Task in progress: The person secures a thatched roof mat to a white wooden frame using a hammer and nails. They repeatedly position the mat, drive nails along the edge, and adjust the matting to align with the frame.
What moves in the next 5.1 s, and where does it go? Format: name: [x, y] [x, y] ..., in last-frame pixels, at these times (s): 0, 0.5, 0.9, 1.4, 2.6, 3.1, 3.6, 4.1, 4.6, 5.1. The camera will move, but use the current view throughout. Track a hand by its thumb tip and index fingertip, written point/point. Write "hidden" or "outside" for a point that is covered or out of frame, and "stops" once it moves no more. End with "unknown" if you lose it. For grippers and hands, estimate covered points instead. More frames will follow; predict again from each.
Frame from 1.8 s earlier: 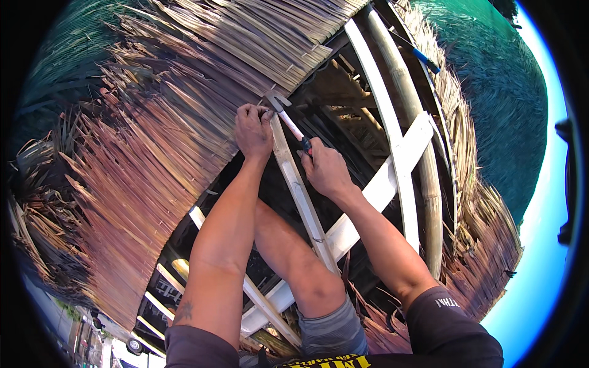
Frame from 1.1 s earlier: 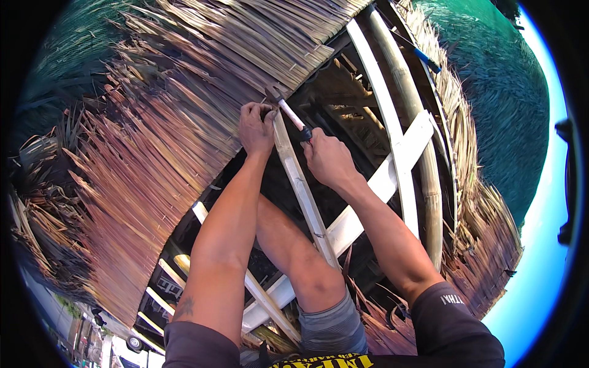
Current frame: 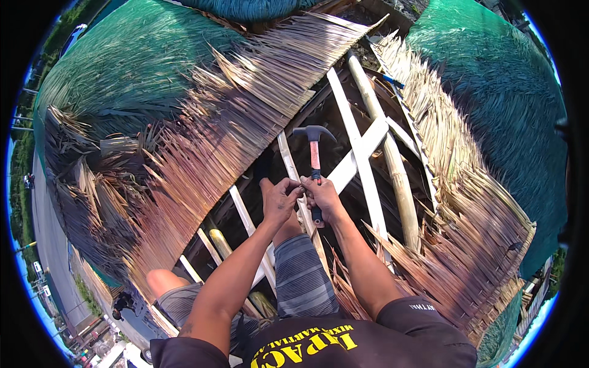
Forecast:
claw hammer: [315, 161] [370, 190] [408, 198] [403, 200] [393, 106] [351, 94] [329, 102] [315, 97] [309, 107] [309, 104]
blue-handled machete: [385, 77] [385, 77] [385, 77] [385, 77] [385, 77] [385, 77] [374, 76] [350, 73] [353, 71] [349, 65]
thatch mat: [281, 66] [281, 66] [281, 66] [281, 66] [281, 66] [281, 66] [281, 66] [281, 66] [281, 66] [309, 42]
left hand: [300, 189]/[298, 186] [322, 211]/[318, 211] [357, 217]/[357, 211] [392, 152]/[393, 149] [361, 111]/[360, 108] [353, 79]/[353, 81] [330, 89]/[330, 91] [320, 85]/[318, 85] [315, 95]/[313, 95] [315, 97]/[314, 96]
right hand: [303, 175]/[307, 184] [354, 195]/[355, 200] [402, 201]/[412, 195] [397, 207]/[405, 202] [393, 117]/[396, 109] [358, 90]/[359, 92] [384, 83]/[385, 83] [362, 90]/[365, 88] [366, 81]/[368, 78] [360, 74]/[365, 72]

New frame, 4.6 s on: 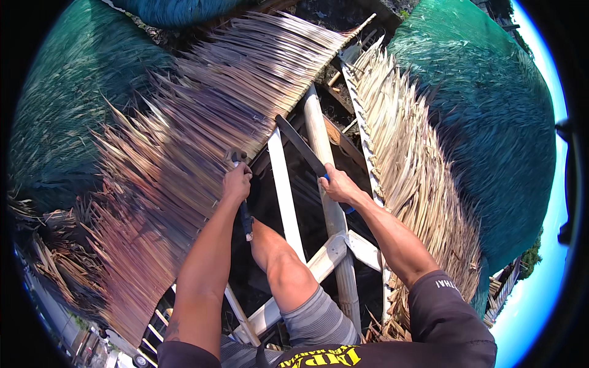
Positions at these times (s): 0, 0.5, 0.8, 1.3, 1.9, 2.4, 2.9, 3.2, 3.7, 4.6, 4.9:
claw hammer: [242, 195] [242, 191] [266, 156] [272, 151] [183, 118] [188, 134] [259, 140] [254, 138] [254, 170] [247, 193] [240, 135]
blue-handled machete: [306, 152] [301, 139] [338, 94] [317, 70] [225, 95] [247, 101] [347, 133] [343, 128] [348, 134] [354, 139] [354, 139]
thatch mat: [235, 106] [234, 97] [231, 92] [225, 105] [119, 105] [168, 130] [232, 120] [233, 115] [223, 139] [200, 158] [192, 164]
left hand: [250, 175]/[247, 172] [250, 178]/[248, 176] [275, 143]/[273, 139] [278, 128]/[276, 127] [176, 133]/[186, 122] [180, 147]/[185, 140] [250, 155]/[250, 152] [248, 156]/[251, 153] [251, 186]/[251, 185] [241, 183]/[242, 180] [218, 200]/[212, 188]
right hand: [326, 170]/[331, 162] [318, 156]/[326, 151] [312, 111]/[311, 112] [289, 83]/[292, 89] [245, 121]/[246, 115] [290, 132]/[291, 123] [364, 154]/[363, 148] [357, 144]/[356, 138] [360, 145]/[358, 131] [244, 171]/[241, 181] [235, 145]/[234, 130]

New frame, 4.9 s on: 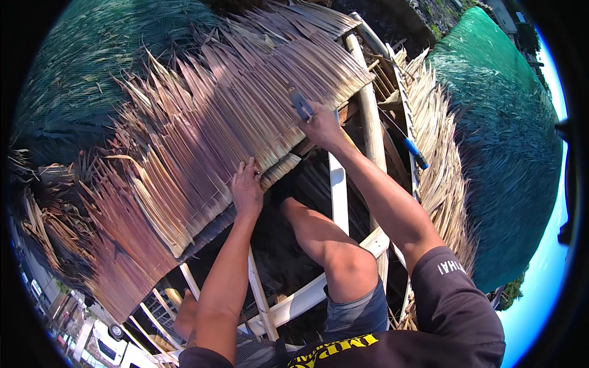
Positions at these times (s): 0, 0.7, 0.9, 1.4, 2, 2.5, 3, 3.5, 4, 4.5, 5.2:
claw hammer: [304, 109] [307, 137] [289, 140] [316, 144] [346, 156] [338, 144] [362, 132] [355, 147] stops
thatch mat: [239, 129] [230, 131] [206, 136] outside [282, 108] [282, 107] [291, 103] [291, 108] [290, 103] stops
left hand: [258, 175]/[254, 160] [259, 184]/[257, 177] [271, 206]/[268, 202] [237, 196]/[234, 187] [252, 181]/[250, 182] [294, 174]/[292, 173] [327, 138]/[324, 134] [326, 138]/[324, 135] [327, 143]/[324, 138] [296, 146]/[302, 144] [302, 144]/[302, 143]
right hand: [296, 118]/[297, 101] [304, 142]/[289, 131] [288, 143]/[273, 129] [319, 82]/[326, 86] [334, 132]/[341, 132] [329, 136]/[333, 130] [362, 159]/[368, 148] [359, 174]/[365, 165] [356, 170]/[360, 168] [355, 172]/[359, 168] [359, 165]/[363, 162]

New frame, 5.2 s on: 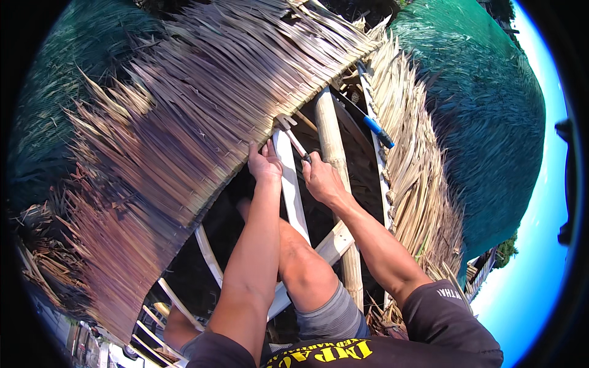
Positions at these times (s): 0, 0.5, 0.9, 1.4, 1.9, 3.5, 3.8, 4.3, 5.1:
claw hammer: [294, 140] [291, 146] outside outside outside [216, 239] [217, 241] [223, 248] [218, 235]
thatch mat: [225, 101] [210, 105] [190, 142] [190, 142] [190, 142] [165, 149] [165, 149] [162, 153] [161, 153]
left hand: [249, 140]/[251, 138] [243, 163]/[248, 161] outside outside outside [201, 220]/[195, 215] stops
right hand: [306, 158]/[311, 153] [307, 177]/[317, 178] outside outside outside [229, 257]/[237, 251] [226, 264]/[232, 257] [231, 268]/[234, 260] [228, 254]/[237, 251]

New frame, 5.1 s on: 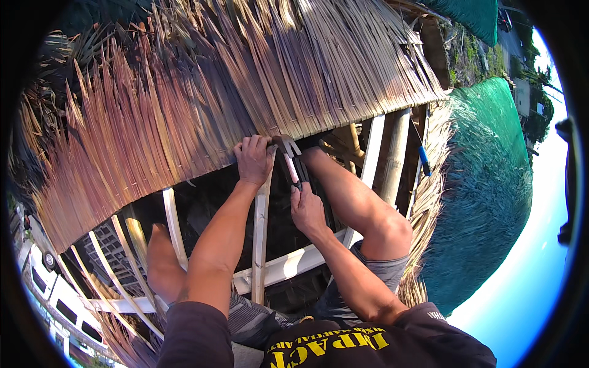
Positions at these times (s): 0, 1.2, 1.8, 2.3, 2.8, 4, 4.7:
claw hammer: [292, 167] [293, 168] [196, 183] [126, 333] [138, 341] outside outside
thatch mat: [331, 64] [323, 66] [272, 98] stops
left hand: [272, 148]/[270, 141] [260, 154]/[261, 145] [157, 207]/[154, 194] [134, 307]/[130, 301] [151, 329]/[142, 331] [152, 318]/[150, 321] [150, 333]/[145, 330]
right hand: [294, 190]/[301, 192] [293, 185]/[300, 188] [203, 219]/[222, 214] [147, 346]/[145, 332] [154, 349]/[151, 338] outside outside

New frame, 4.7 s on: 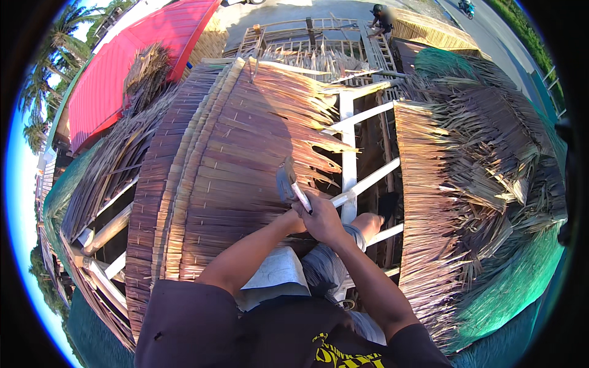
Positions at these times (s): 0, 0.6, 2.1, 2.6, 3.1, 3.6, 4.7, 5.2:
claw hammer: [299, 194] [257, 218] [472, 233] [490, 283] [478, 323] [408, 311] [396, 238] [387, 247]
thatch mat: [253, 156] [260, 156] [449, 222] [515, 244] [505, 301] [442, 266] [432, 209] [441, 225]
left hand: [304, 222]/[306, 211] [209, 201]/[197, 193] [462, 229]/[471, 221] [437, 297]/[465, 266] [456, 285]/[472, 285] [434, 216]/[438, 229] [395, 176]/[412, 174] [377, 203]/[383, 198]
right hand: [295, 206]/[298, 195] [275, 225]/[259, 206] [464, 237]/[468, 237] [494, 269]/[492, 271] [492, 326]/[486, 326] [420, 308]/[419, 310] [400, 230]/[401, 231] [385, 238]/[388, 238]

